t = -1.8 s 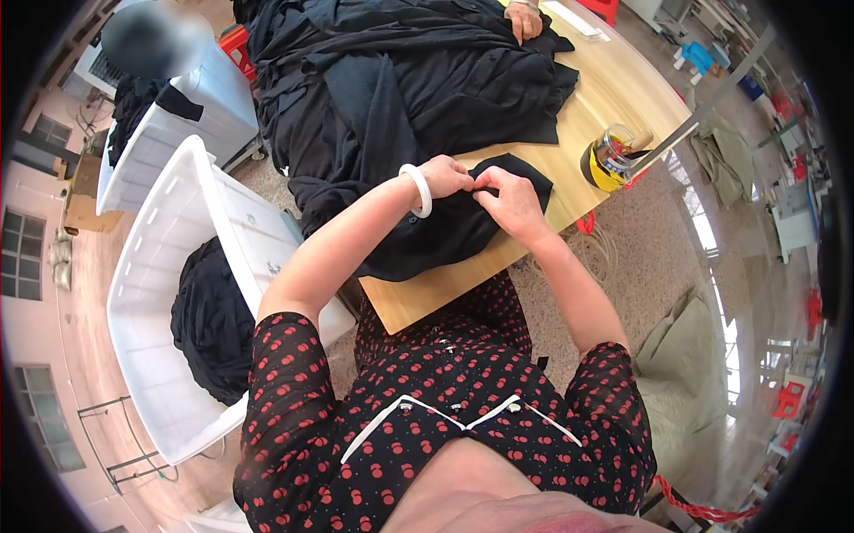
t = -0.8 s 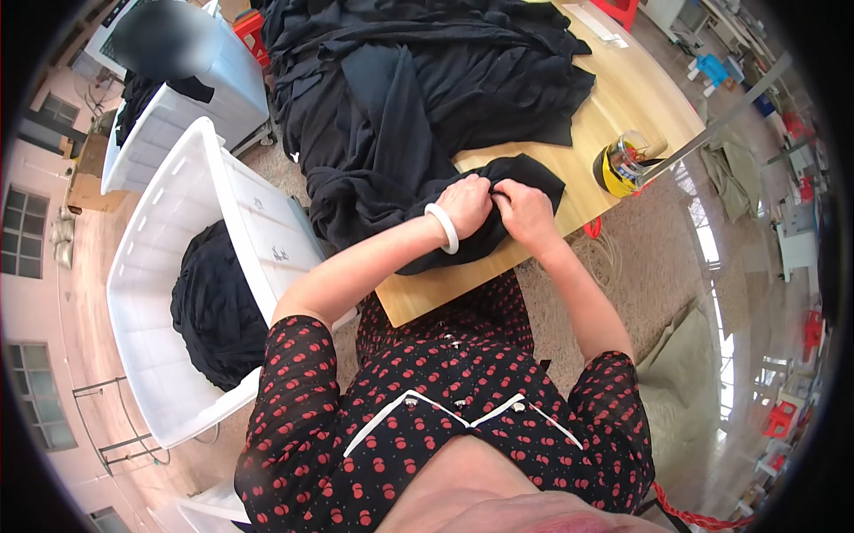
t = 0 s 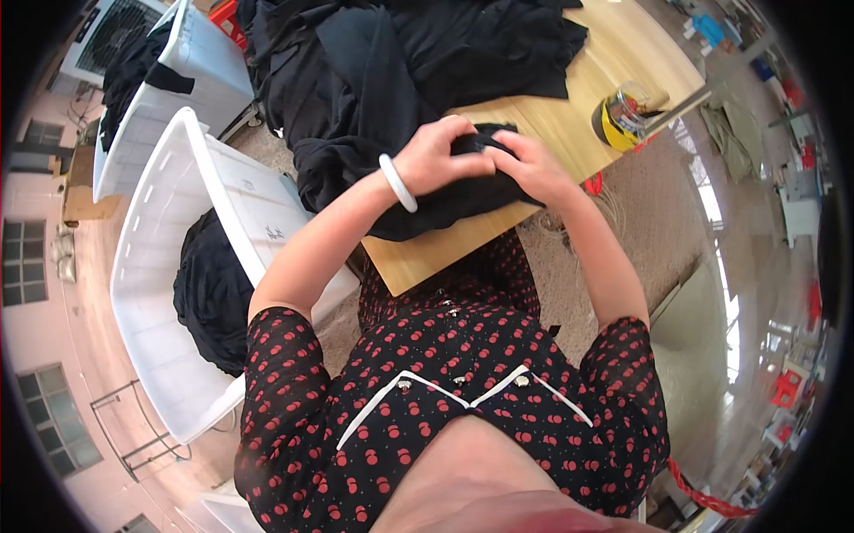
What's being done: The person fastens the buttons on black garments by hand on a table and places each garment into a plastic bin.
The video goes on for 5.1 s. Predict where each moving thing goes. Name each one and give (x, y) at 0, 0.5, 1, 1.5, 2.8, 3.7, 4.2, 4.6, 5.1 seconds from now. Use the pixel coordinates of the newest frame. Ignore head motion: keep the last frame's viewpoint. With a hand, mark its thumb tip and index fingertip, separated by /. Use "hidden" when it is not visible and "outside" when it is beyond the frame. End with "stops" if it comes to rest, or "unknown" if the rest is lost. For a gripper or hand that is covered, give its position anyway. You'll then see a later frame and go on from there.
black button-up shirt: (434, 200) (535, 227) (80, 278) (205, 305) hidden hidden hidden hidden hidden
black button-up shirt: hidden hidden (391, 43) (392, 39) (424, 101) (447, 180) (438, 179) (465, 159) (441, 216)
left hand: (486, 172)/(477, 140) (454, 224)/(473, 190) (46, 344)/(45, 341) (133, 267)/(126, 266) (307, 163)/(309, 94) (387, 111)/(378, 113) (299, 109)/(295, 115) (380, 131)/(381, 120) (338, 160)/(335, 170)
right hand: (488, 155)/(489, 159) (713, 215)/(697, 181) (475, 3)/outside outside outside (527, 88)/(502, 71) (555, 102)/(525, 76) (558, 1)/outside (403, 145)/(404, 143)

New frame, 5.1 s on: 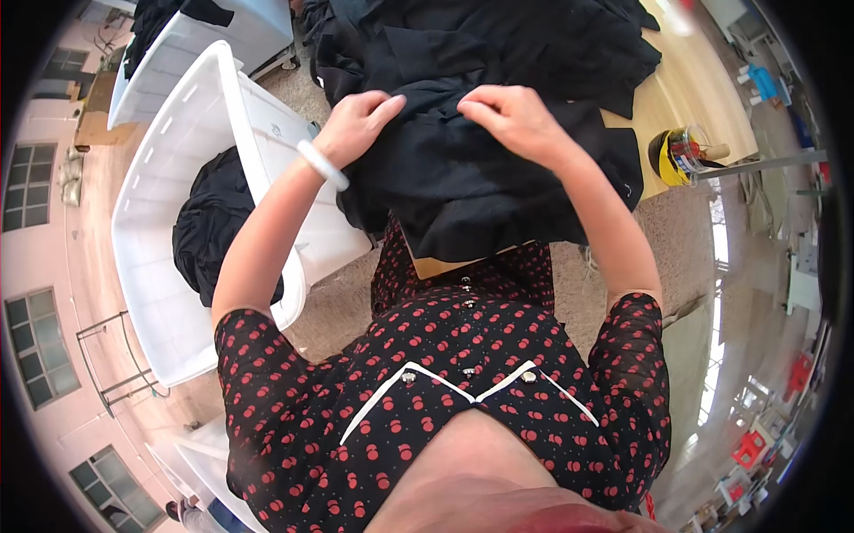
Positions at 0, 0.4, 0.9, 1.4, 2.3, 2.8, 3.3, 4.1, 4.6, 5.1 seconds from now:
left hand: (401, 107)/(393, 115) (445, 111)/(428, 102) (449, 111)/(428, 109) (445, 104)/(436, 105) (445, 110)/(439, 103) (436, 113)/(441, 109) (468, 97)/(441, 98) (466, 104)/(462, 107) (468, 115)/(460, 108) (458, 111)/(463, 105)
right hand: (468, 107)/(467, 105) (439, 125)/(445, 124) (452, 120)/(451, 112) (456, 118)/(455, 109) (464, 104)/(469, 110) (458, 108)/(460, 98) (473, 139)/(472, 130) (477, 112)/(478, 103) (484, 109)/(486, 115) (485, 110)/(483, 108)

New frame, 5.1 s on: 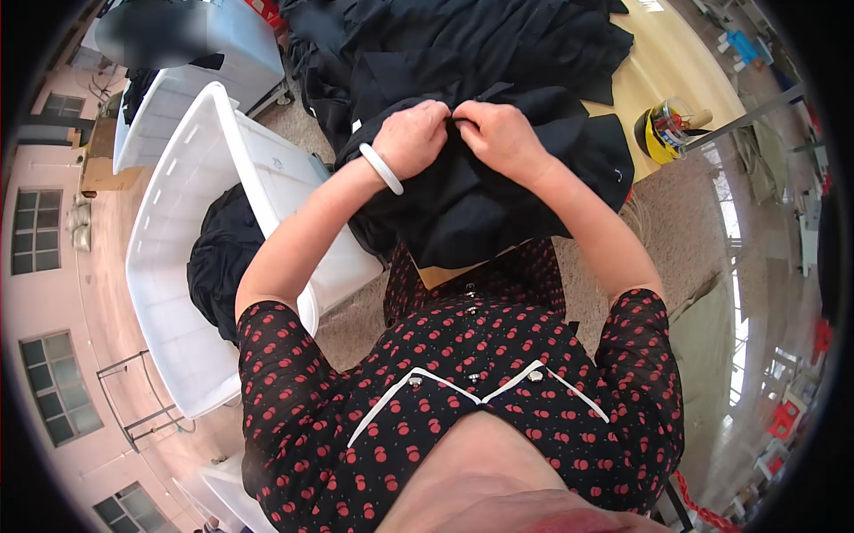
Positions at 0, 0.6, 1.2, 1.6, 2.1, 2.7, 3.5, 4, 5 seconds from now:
black button-up shirt: (474, 193) (467, 191) (477, 181) (474, 179) (477, 182) (481, 182) (482, 183) (484, 183) (489, 172)
left hand: (439, 124)/(443, 118) (468, 97)/(450, 119) (467, 103)/(458, 106) (485, 83)/(478, 86) (484, 89)/(477, 92) (490, 99)/(478, 101) (488, 110)/(480, 101) (484, 113)/(480, 102) (447, 152)/(419, 93)
right hand: (463, 120)/(461, 118) (495, 154)/(502, 143) (504, 109)/(497, 105) (499, 101)/(492, 92) (497, 106)/(495, 98) (506, 101)/(500, 93) (501, 110)/(499, 103) (500, 112)/(497, 106) (499, 98)/(490, 105)

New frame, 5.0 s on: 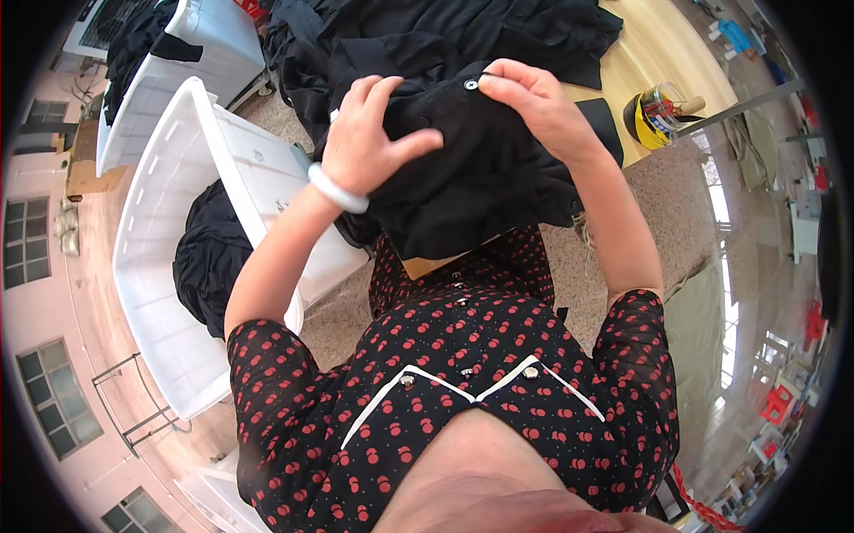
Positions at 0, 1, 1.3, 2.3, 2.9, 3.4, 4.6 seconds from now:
black button-up shirt: (474, 160) (126, 304) hidden hidden hidden hidden hidden
black button-up shirt: hidden (467, 194) (493, 193) (448, 161) (452, 168) (457, 172) (462, 173)
left hand: (429, 140)/(399, 79) (156, 249)/(148, 239) (463, 260)/(470, 209) (350, 100)/(343, 99) (477, 116)/(465, 109) (474, 120)/(466, 119) (469, 111)/(463, 108)
right hand: (484, 82)/(474, 90) (591, 143)/(613, 121) (623, 86)/(617, 74) (512, 124)/(511, 114) (474, 139)/(479, 132) (489, 134)/(487, 127) (488, 113)/(489, 111)

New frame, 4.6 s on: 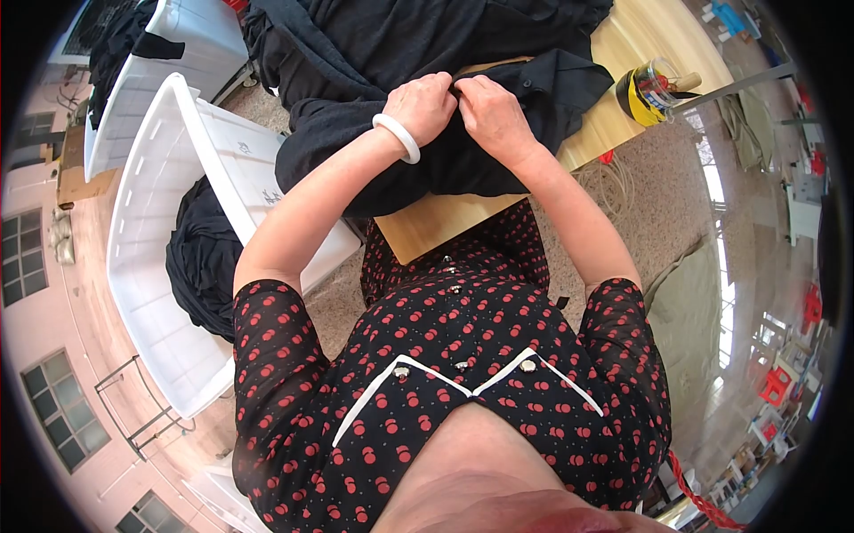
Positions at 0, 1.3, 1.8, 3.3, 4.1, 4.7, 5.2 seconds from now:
black button-up shirt: (440, 157) (456, 158) (462, 154) (451, 151) stops
left hand: (445, 94)/(440, 91) (490, 107)/(479, 89) (491, 82)/(482, 85) (452, 110)/(449, 104) (482, 97)/(472, 91) (488, 70)/(480, 72) (483, 80)/(471, 82)
right hand: (464, 95)/(465, 93) (504, 119)/(502, 114) (502, 96)/(502, 88) (501, 123)/(504, 111) (501, 98)/(499, 93) (500, 89)/(496, 82) (498, 92)/(500, 86)

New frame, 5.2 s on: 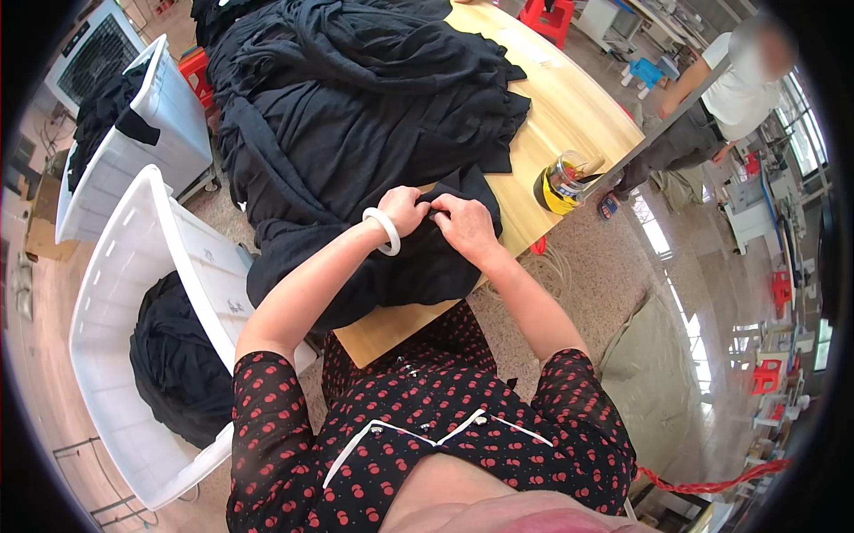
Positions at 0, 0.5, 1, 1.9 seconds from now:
black button-up shirt: (407, 266) (401, 273) (395, 277) (393, 249)
left hand: (425, 205)/(416, 206) (426, 220)/(418, 219) (421, 219)/(419, 216) (350, 237)/(356, 215)
right hand: (438, 214)/(439, 209) (435, 219)/(436, 219) (436, 220)/(439, 219) (510, 182)/(499, 178)

